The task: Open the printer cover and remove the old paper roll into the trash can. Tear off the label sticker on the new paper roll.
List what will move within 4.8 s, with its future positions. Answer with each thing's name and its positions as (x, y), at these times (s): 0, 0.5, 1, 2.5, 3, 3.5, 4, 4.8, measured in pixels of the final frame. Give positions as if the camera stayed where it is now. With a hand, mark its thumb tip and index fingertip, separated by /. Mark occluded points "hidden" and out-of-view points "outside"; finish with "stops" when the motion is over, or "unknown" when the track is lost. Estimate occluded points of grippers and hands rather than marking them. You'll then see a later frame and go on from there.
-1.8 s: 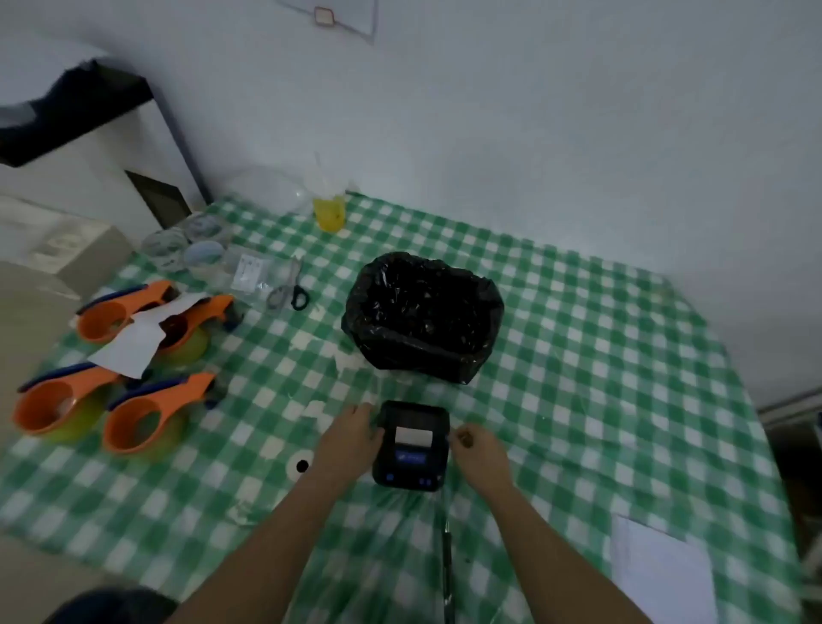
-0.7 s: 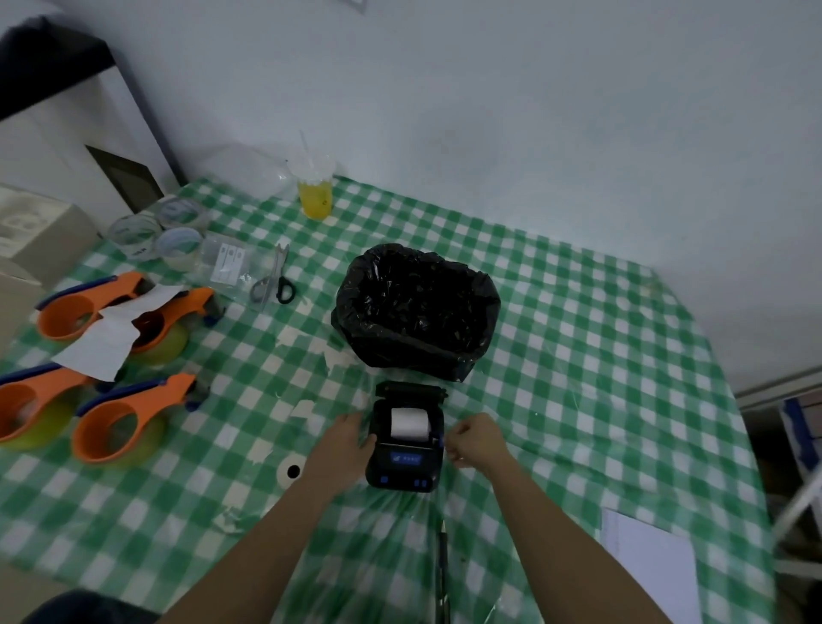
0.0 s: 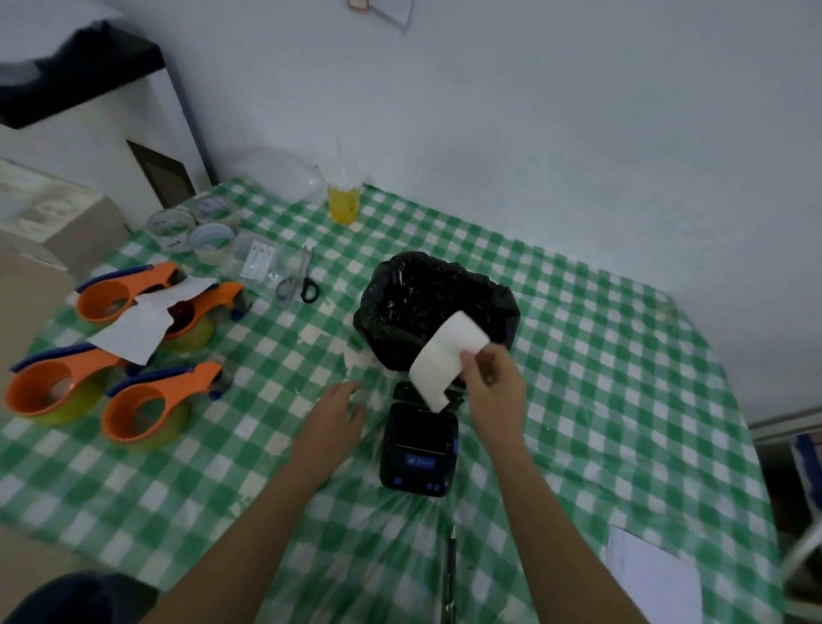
old loosely curled paper roll: (443, 360) (427, 316) stops
new white paper roll: (313, 466) (313, 466) (329, 448) (457, 396) (454, 406) (456, 413) (465, 411) (461, 424)
red-bordered label sticker: hidden hidden hidden (448, 392) (441, 400) (443, 404) (449, 403) (453, 412)
left hand: (361, 402)/(359, 379) (330, 429)/(320, 404) (340, 444)/(330, 422) (443, 393)/(440, 370) (431, 391)/(430, 379) (437, 394)/(432, 380) (444, 394)/(441, 384) (454, 388)/(459, 392)
right hand: (464, 355)/(471, 373) (419, 364)/(418, 346) (400, 418)/(386, 413) (457, 404)/(467, 373) (454, 416)/(462, 381) (456, 420)/(464, 387) (465, 416)/(473, 383) (470, 409)/(461, 384)

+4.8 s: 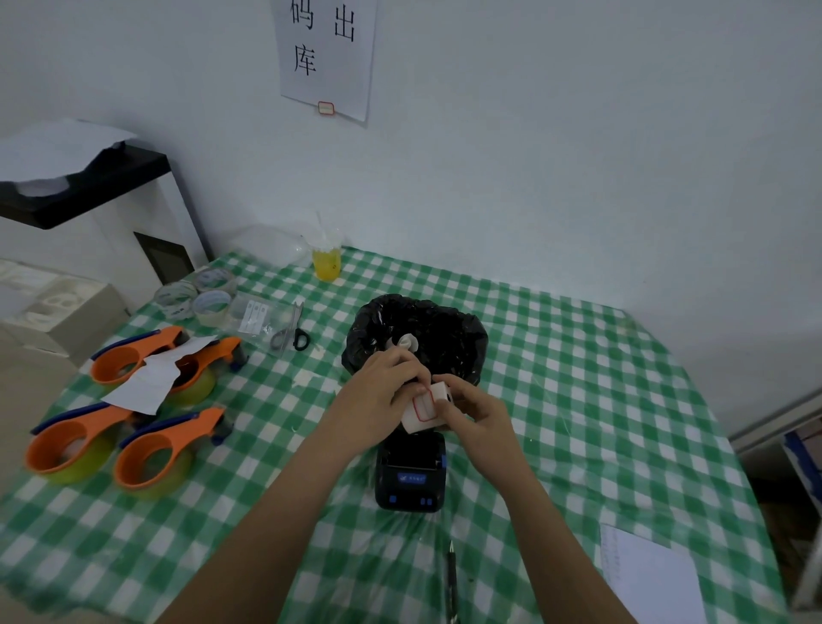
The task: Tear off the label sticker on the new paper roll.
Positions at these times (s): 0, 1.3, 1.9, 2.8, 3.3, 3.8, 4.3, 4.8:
new white paper roll: (426, 407) (416, 416) (419, 416) (430, 403) (443, 373) (435, 357) (430, 358) (425, 361)
red-bordered label sticker: (424, 405) (414, 408) (416, 406) (432, 390) (452, 359) (454, 343) stops
left hand: (421, 384)/(427, 388) (407, 394)/(412, 394) (406, 399)/(411, 404) (420, 372)/(440, 351) (444, 385)/(443, 345) (444, 357)/(439, 328) (444, 367)/(443, 332) (444, 374)/(442, 338)
right hand: (437, 401)/(428, 381) (427, 401)/(417, 396) (429, 400)/(419, 398) (445, 388)/(433, 388) (467, 363)/(447, 360) (464, 348)/(466, 342) (454, 361)/(450, 357) (451, 364)/(446, 362)

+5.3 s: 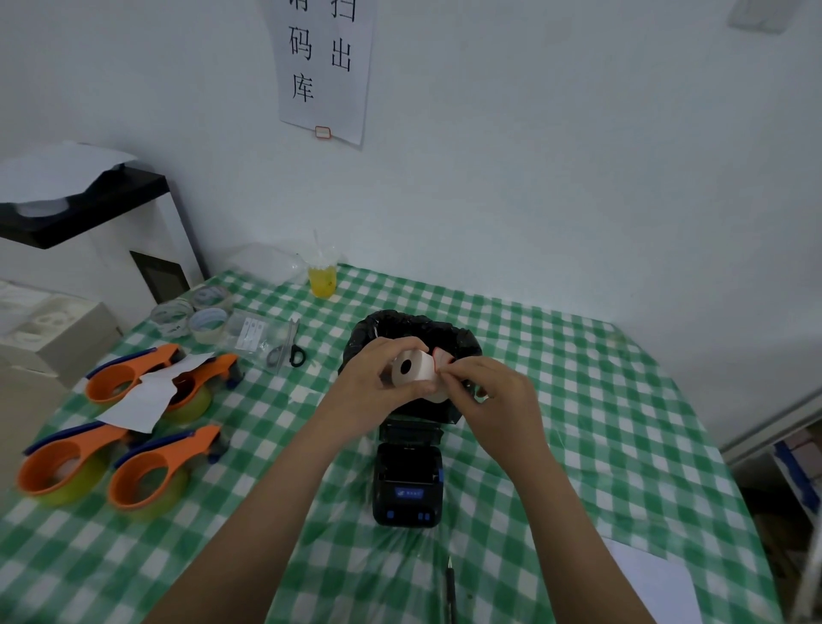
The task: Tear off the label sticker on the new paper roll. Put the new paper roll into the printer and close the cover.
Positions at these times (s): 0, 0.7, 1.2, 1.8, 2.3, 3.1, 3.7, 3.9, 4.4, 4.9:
new white paper roll: (419, 372) (421, 371) (418, 377) (405, 390) (368, 373) (368, 357) (415, 420) (417, 461) stops
red-bordered label sticker: (442, 359) (444, 356) (443, 361) (451, 368) (417, 348) hidden hidden hidden hidden hidden
left hand: (437, 383)/(435, 350) (437, 381)/(436, 349) (430, 386)/(428, 353) (412, 393)/(409, 365) (376, 372)/(369, 354) (372, 356)/(363, 340) (413, 423)/(411, 403) (421, 467)/(419, 439) (376, 457)/(379, 440) (378, 439)/(386, 430)
right hand: (444, 377)/(439, 370) (449, 368)/(440, 365) (448, 373)/(442, 371) (459, 375)/(453, 373) (415, 339)/(419, 352) (412, 350)/(412, 352) (419, 428)/(418, 407) (419, 477)/(419, 451) (418, 476)/(419, 452) (423, 471)/(422, 453)

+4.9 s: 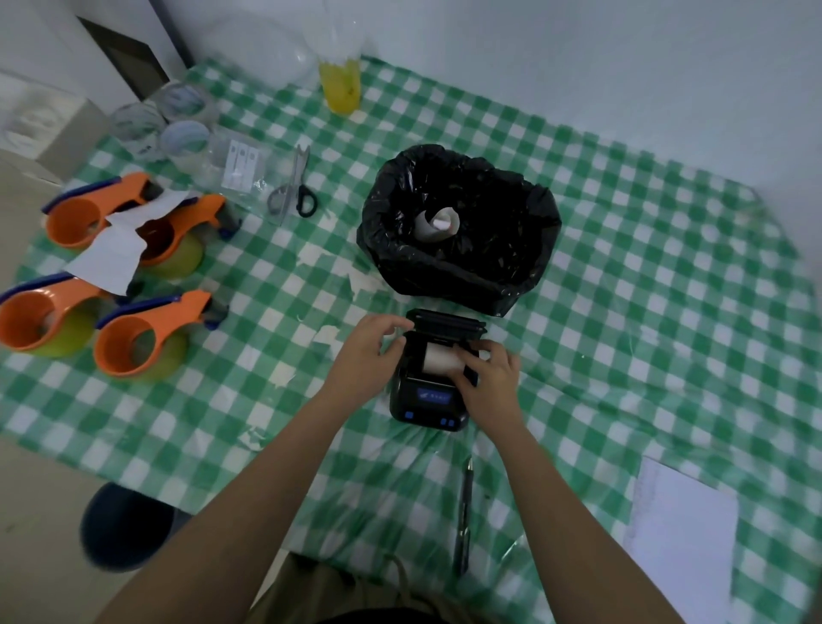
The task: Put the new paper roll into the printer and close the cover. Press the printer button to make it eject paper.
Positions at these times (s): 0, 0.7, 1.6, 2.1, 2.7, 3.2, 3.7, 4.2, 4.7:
new white paper roll: (443, 362) (441, 361) (441, 376) stops
left hand: (401, 338)/(412, 327) (402, 336)/(415, 323) (406, 355)/(424, 337) (419, 360)/(421, 348) (421, 360)/(397, 325) (405, 414)/(396, 379) (407, 415)/(406, 386) (408, 417)/(408, 392) (407, 418)/(404, 403)
right hand: (453, 370)/(455, 348) (448, 374)/(447, 376) (451, 389)/(450, 385) (472, 361)/(486, 369) (462, 370)/(484, 366) (480, 429)/(475, 437) (477, 437)/(470, 439) (478, 442)/(472, 448) (475, 435)/(468, 437)

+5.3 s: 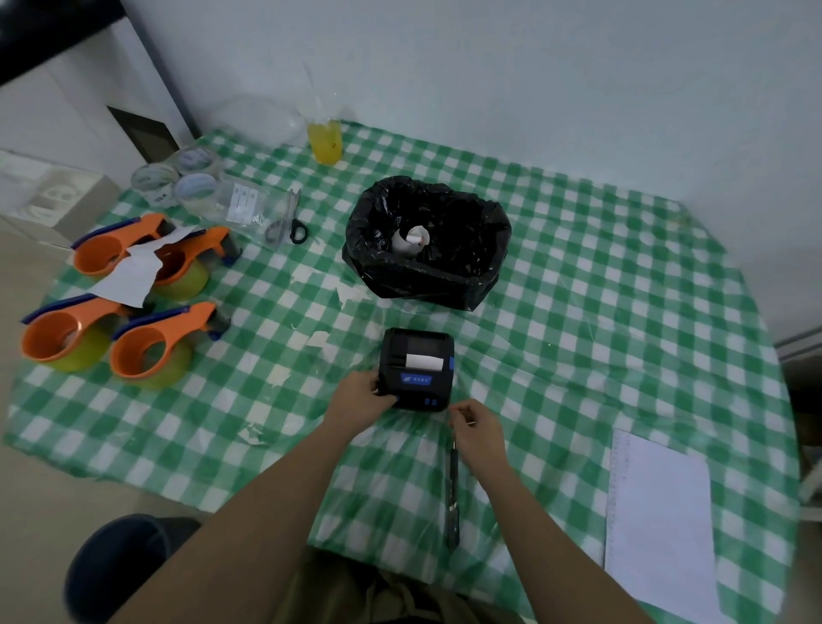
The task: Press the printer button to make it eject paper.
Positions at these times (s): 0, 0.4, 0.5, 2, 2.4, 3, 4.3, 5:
left hand: (394, 396)/(396, 378) (393, 397)/(394, 381) (393, 397)/(394, 381) (393, 397)/(393, 377) (395, 396)/(394, 374) (377, 383)/(368, 370) (379, 382)/(380, 361) (379, 376)/(381, 358)
right hand: (455, 414)/(447, 414) (454, 411)/(446, 412) (453, 411)/(445, 412) (442, 407)/(446, 395) (437, 404)/(441, 385) (436, 401)/(444, 392) (455, 394)/(452, 386) (460, 393)/(456, 388)

